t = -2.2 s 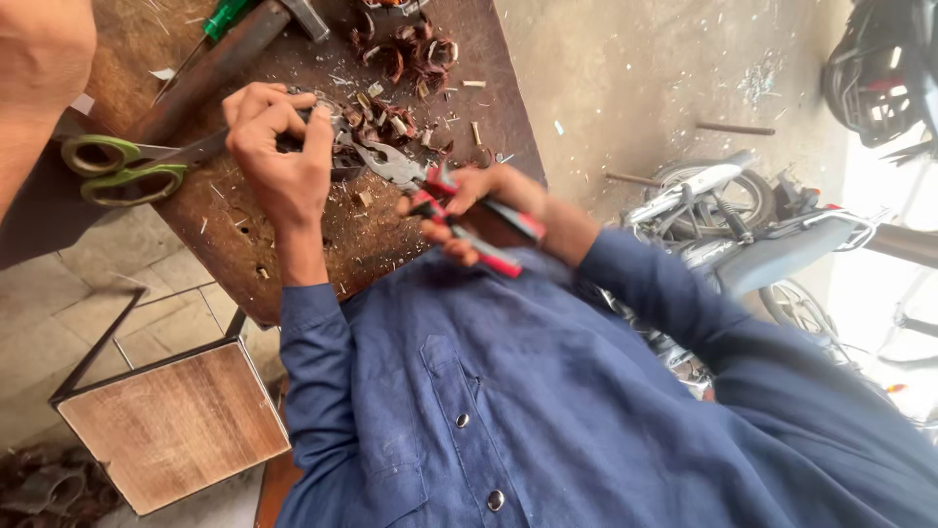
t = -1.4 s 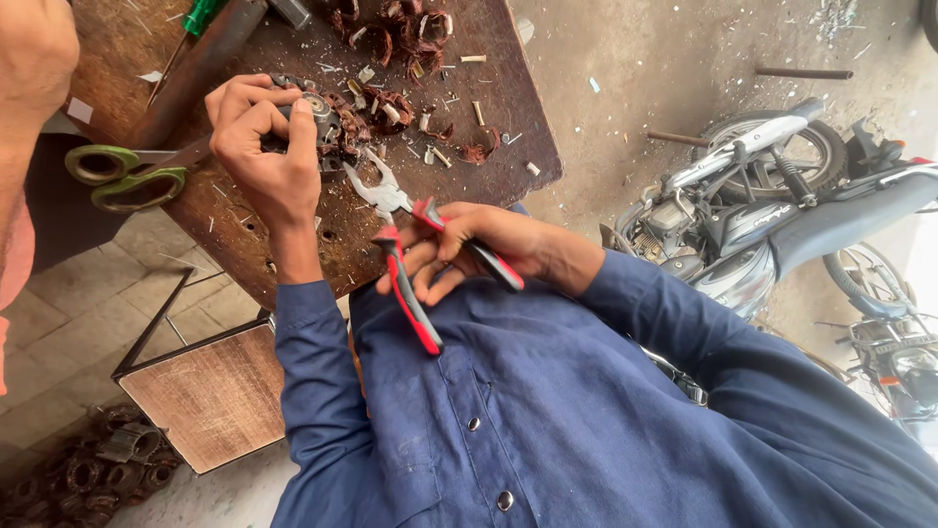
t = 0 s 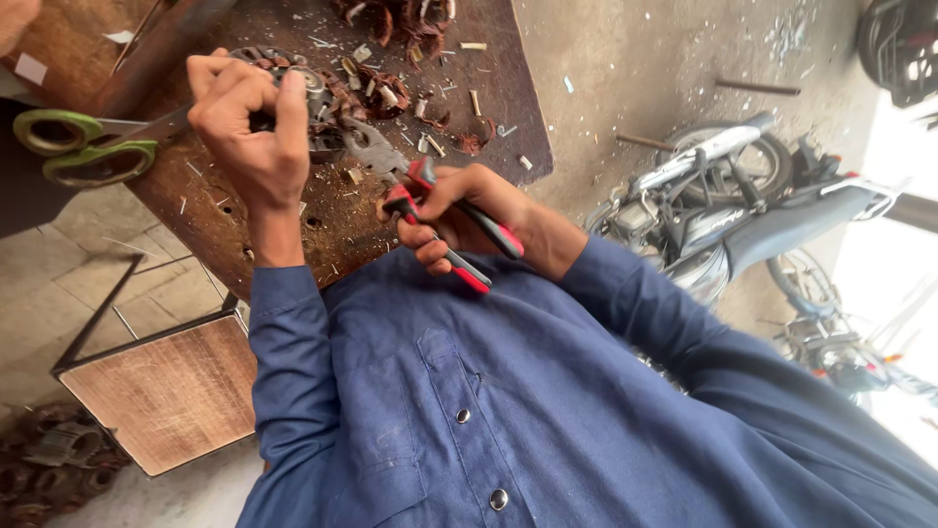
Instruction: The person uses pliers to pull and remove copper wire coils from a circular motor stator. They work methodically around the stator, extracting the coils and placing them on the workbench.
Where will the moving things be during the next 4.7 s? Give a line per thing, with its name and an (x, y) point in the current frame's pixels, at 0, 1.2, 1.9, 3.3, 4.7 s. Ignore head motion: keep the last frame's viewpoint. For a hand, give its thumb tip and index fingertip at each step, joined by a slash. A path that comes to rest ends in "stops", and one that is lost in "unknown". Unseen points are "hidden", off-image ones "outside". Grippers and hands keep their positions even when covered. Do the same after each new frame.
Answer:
red and black handled pliers: (415, 194) (442, 146) (422, 169) (417, 187) (411, 175)
circular motor stator: (286, 106) (305, 103) (297, 105) (294, 120) (292, 110)
left hand: (298, 77)/(284, 117) (284, 67)/(288, 100) (361, 154)/(331, 131) (371, 168)/(297, 100) (340, 148)/(318, 124)
right hand: (426, 211)/(391, 209) (456, 181)/(436, 131) (434, 203)/(420, 191) (443, 208)/(451, 209) (415, 205)/(413, 198)

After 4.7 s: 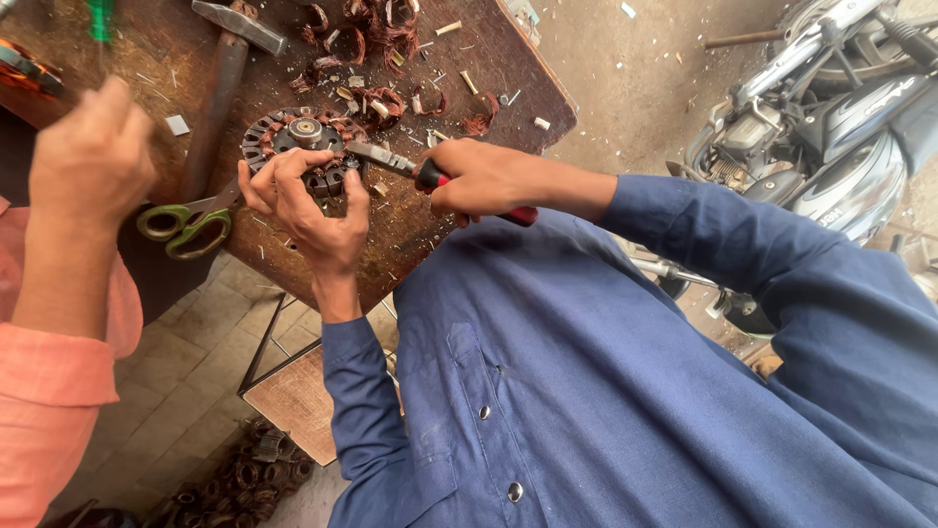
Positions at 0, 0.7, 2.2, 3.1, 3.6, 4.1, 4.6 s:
red and black handled pliers: (428, 175) (442, 187) (432, 185) (421, 169) (410, 195) (393, 222) (407, 206)
circular motor stator: (300, 151) (319, 151) (302, 160) (302, 162) (293, 160) (281, 164) (286, 167)
left hand: (354, 171)/(326, 156) (378, 180)/(354, 167) (341, 191)/(320, 166) (351, 192)/(329, 169) (354, 192)/(321, 176) (337, 198)/(305, 186) (349, 200)/(328, 188)
right hand: (438, 203)/(438, 197) (459, 209)/(466, 202) (447, 211)/(444, 212) (418, 173)/(422, 178) (414, 200)/(415, 217) (401, 217)/(356, 231) (392, 216)/(383, 218)

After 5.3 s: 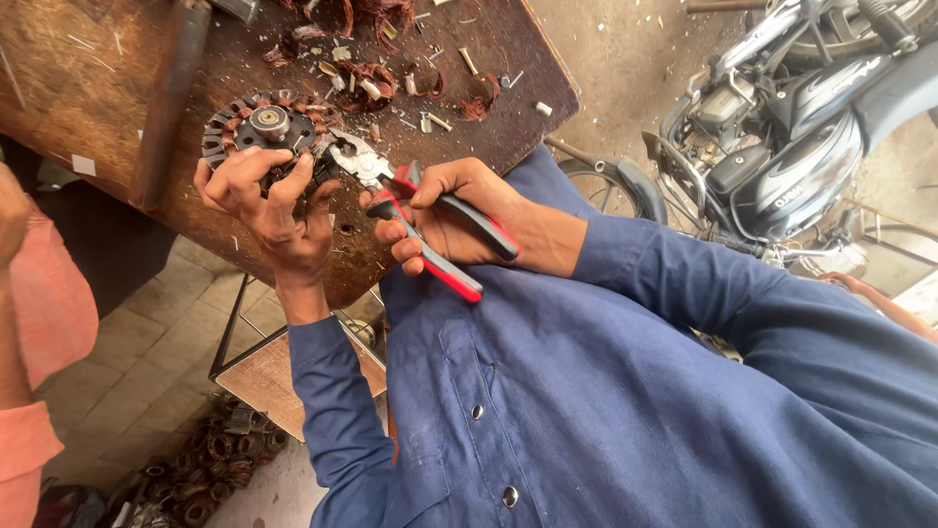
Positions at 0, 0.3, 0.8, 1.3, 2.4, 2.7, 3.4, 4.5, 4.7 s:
red and black handled pliers: (403, 201) (397, 202) (401, 199) (398, 198) (406, 187) (407, 178) (414, 163) (461, 133) (456, 140)
circular motor stator: (270, 141) (270, 140) (270, 143) (271, 141) (282, 153) (287, 153) (300, 147) (307, 143) (310, 140)
left hand: (344, 180)/(316, 166) (336, 177)/(310, 170) (340, 181)/(314, 172) (336, 177)/(317, 169) (344, 193)/(294, 136) (342, 193)/(292, 142) (343, 193)/(301, 144) (371, 186)/(338, 150) (375, 173)/(355, 149)
right hand: (418, 195)/(367, 204) (409, 211)/(373, 212) (414, 195)/(358, 200) (412, 197)/(366, 231) (401, 193)/(395, 211) (407, 191)/(410, 188) (431, 183)/(439, 173) (473, 160)/(444, 125) (475, 171)/(457, 163)

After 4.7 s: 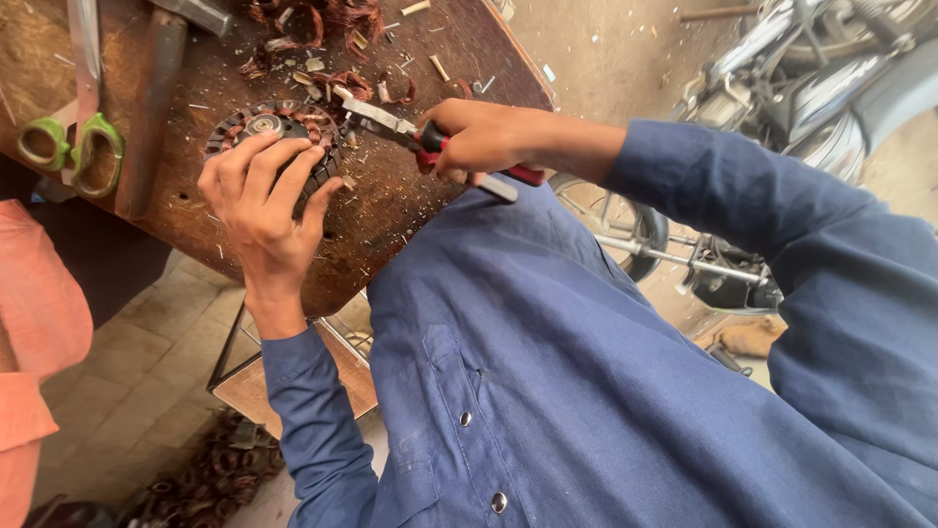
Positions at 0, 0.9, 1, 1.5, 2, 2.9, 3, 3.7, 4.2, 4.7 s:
red and black handled pliers: (427, 144) (435, 159) (422, 159) (408, 160) (389, 159) (393, 159) (379, 153) (428, 138) (364, 158) (352, 181)
circular motor stator: (273, 147) (271, 146) (267, 148) (262, 148) (252, 151) stops
left hand: (339, 178)/(316, 154) (333, 184)/(318, 168) (328, 189)/(313, 176) (327, 182)/(310, 169) (321, 182)/(283, 163) (316, 188)/(298, 181) (319, 188)/(298, 179) (184, 198)/(150, 155) (156, 185)/(187, 127) (160, 204)/(185, 132)
right hand: (446, 175)/(429, 167) (457, 183)/(432, 189) (454, 178)/(430, 185) (431, 181)/(420, 180) (382, 181)/(399, 191) (379, 182)/(386, 185) (392, 170)/(382, 152) (441, 162)/(432, 150) (428, 212)/(349, 126) (393, 228)/(328, 156)

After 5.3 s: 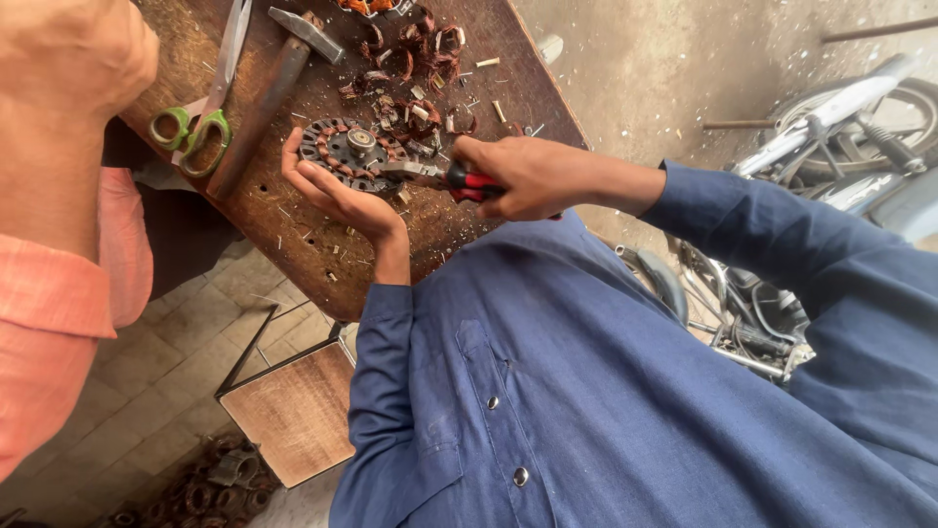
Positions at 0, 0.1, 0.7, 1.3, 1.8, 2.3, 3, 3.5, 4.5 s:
red and black handled pliers: (456, 180) (461, 185) (451, 204) (453, 207) (457, 198) (456, 199) (455, 202) (465, 209) (462, 211)
left hand: (297, 169)/(298, 133) (305, 171)/(300, 135) (309, 172)/(303, 140) (291, 141)/(294, 114) (190, 171)/(212, 151) (304, 179)/(299, 146) (311, 179)/(306, 147) (358, 166)/(308, 150) (347, 166)/(303, 148)
right hand: (479, 213)/(465, 177) (506, 209)/(478, 189) (483, 222)/(464, 200) (475, 235)/(465, 207) (487, 230)/(471, 200) (498, 234)/(464, 196) (490, 214)/(466, 193) (476, 239)/(462, 204) (481, 238)/(459, 200)

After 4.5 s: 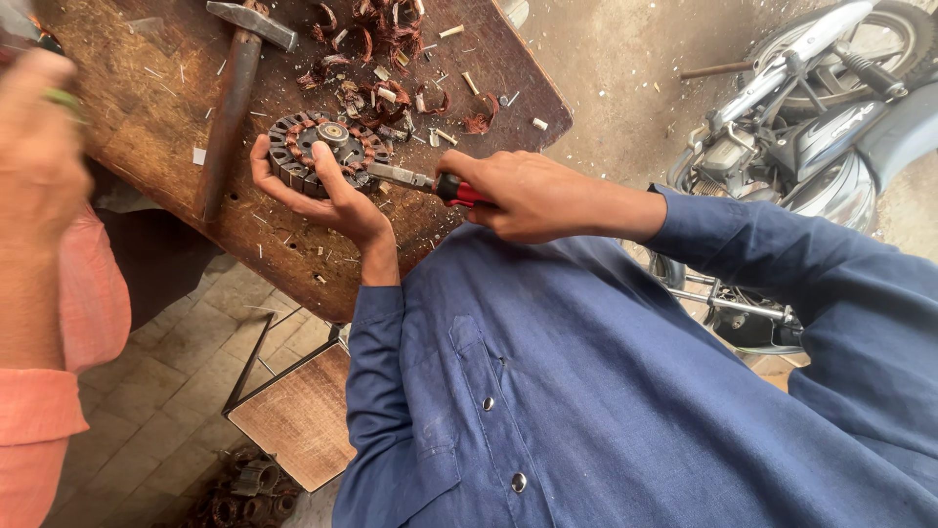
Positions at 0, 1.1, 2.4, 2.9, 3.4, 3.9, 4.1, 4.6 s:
red and black handled pliers: (447, 188) (445, 193) (448, 169) (448, 166) (441, 174) (414, 167) (405, 167) (407, 177)
circular motor stator: (327, 153) (327, 153) (317, 151) (305, 142) (317, 140) stops
left hand: (315, 152)/(264, 138) (313, 155)/(265, 138) (381, 184)/(336, 146) (316, 157)/(230, 121) (265, 169)/(263, 108) (255, 192)/(284, 112) (256, 193)/(285, 113) (262, 215)/(285, 127)
right hand: (471, 215)/(442, 176) (458, 223)/(451, 190) (495, 199)/(460, 170) (488, 190)/(452, 155) (487, 192)/(437, 170) (469, 169)/(429, 160) (451, 162)/(410, 160) (414, 195)/(397, 165)

